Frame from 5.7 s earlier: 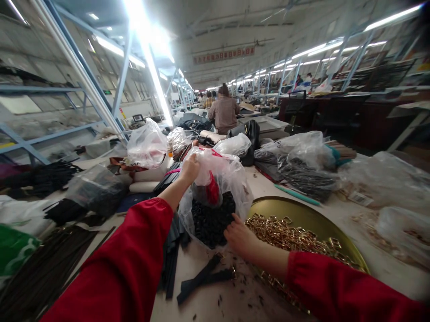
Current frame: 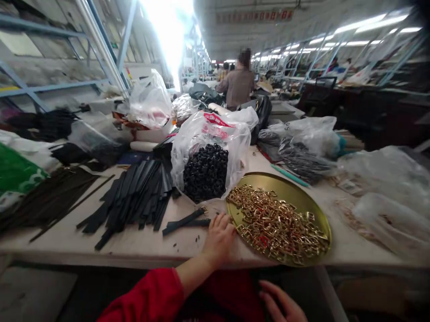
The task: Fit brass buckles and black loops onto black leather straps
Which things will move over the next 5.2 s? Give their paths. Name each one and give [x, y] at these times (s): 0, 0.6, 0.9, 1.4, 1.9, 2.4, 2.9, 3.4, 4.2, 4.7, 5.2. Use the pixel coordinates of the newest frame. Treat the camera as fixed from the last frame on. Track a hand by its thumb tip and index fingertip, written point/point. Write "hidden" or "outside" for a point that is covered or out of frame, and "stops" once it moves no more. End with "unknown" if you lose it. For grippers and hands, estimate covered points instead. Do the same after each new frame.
black leather strap: hidden hidden hidden hidden hidden hidden hidden hidden [165, 263] [166, 228] [162, 245]
left hand: [234, 233]/[237, 230] [211, 232]/[217, 229] [218, 235]/[224, 228] [188, 226]/[190, 216] [170, 202]/[172, 204] [173, 184]/[173, 183] [169, 181]/[169, 183] [161, 186]/[161, 189] [179, 231]/[188, 233] [159, 224]/[170, 226] [171, 225]/[178, 226]

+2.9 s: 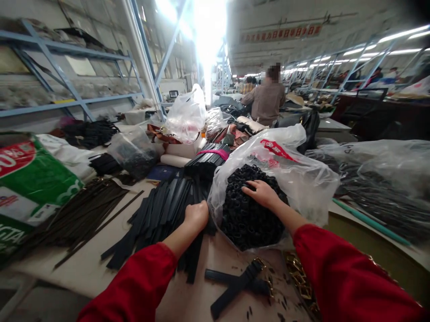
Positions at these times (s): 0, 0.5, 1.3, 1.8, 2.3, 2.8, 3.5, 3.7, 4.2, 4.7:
black leather strap: hidden hidden outside outside outside [241, 310] outside outside [264, 314] outside
small black loop: hidden hidden hidden hidden hidden [257, 256] outside outside hidden hidden
left hand: [206, 208]/[204, 209] [199, 217]/[198, 220] [241, 316]/[252, 318] [211, 295]/[223, 297] [227, 299]/[234, 298] [243, 311]/[252, 315] outside outside/[275, 321] [269, 321]/outside outside
right hand: [244, 187]/[248, 181] [251, 215]/[253, 199] [246, 275]/[253, 292] outside [255, 250]/[256, 247] [258, 259]/[260, 253] outside outside [306, 260]/[305, 264] outside

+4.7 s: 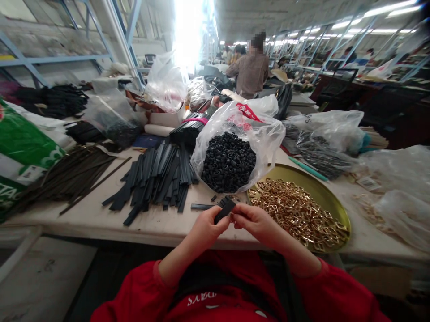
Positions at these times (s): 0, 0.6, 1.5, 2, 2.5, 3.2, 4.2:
black leather strap: [221, 214] [222, 226] [224, 231] [224, 233] [224, 226] [204, 207] [223, 232]
brass buckle: [232, 210] [232, 216] [231, 220] [226, 231] [220, 224] hidden [221, 230]
left hand: [231, 217]/[229, 220] [225, 226]/[227, 230] [225, 233]/[226, 238] [225, 237]/[222, 242] [223, 231]/[217, 232] [206, 207]/[205, 212] [220, 235]/[223, 224]
right hand: [233, 220]/[227, 216] [232, 225]/[231, 221] [232, 224]/[234, 224] [232, 227]/[230, 233] [225, 226]/[225, 236] [210, 201]/[215, 203] [229, 227]/[225, 228]

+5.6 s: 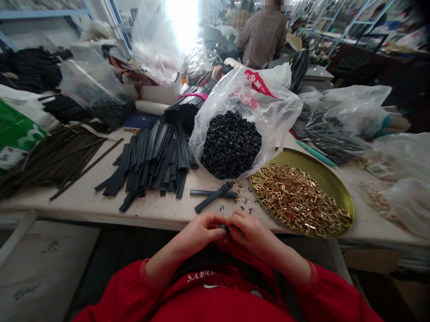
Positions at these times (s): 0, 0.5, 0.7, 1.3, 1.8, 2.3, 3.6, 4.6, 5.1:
black leather strap: [224, 230] [231, 230] [227, 214] [207, 194] stops
black leather strap: hidden hidden hidden hidden hidden hidden [220, 202] [219, 211] [220, 210]
left hand: [229, 234]/[230, 226] [227, 232]/[227, 239] [230, 215]/[227, 217] [186, 155]/[183, 155] [186, 158]/[187, 162] [183, 160]/[184, 164] [221, 203]/[223, 204] [221, 211]/[223, 216] [220, 214]/[219, 223]
right hand: [231, 226]/[227, 230] [234, 228]/[231, 227] [231, 212]/[228, 209] [222, 195]/[223, 183] [233, 167]/[230, 163] [218, 159]/[217, 159] [236, 192]/[234, 195] [234, 198]/[233, 195] [234, 197]/[234, 194]

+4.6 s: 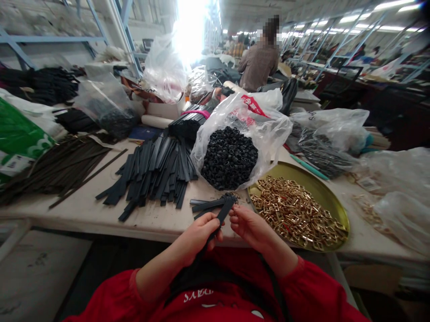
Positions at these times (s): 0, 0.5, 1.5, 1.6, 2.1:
brass buckle: [234, 207] [231, 211] [231, 214] [231, 214] [222, 225]
left hand: [221, 221]/[223, 226] [220, 224]/[219, 234] [219, 230]/[221, 236] [221, 230]/[223, 236] [225, 229]/[223, 237]
right hand: [233, 208]/[233, 206] [234, 207]/[233, 204] [233, 210]/[233, 210] [234, 212]/[234, 211] [228, 222]/[227, 228]

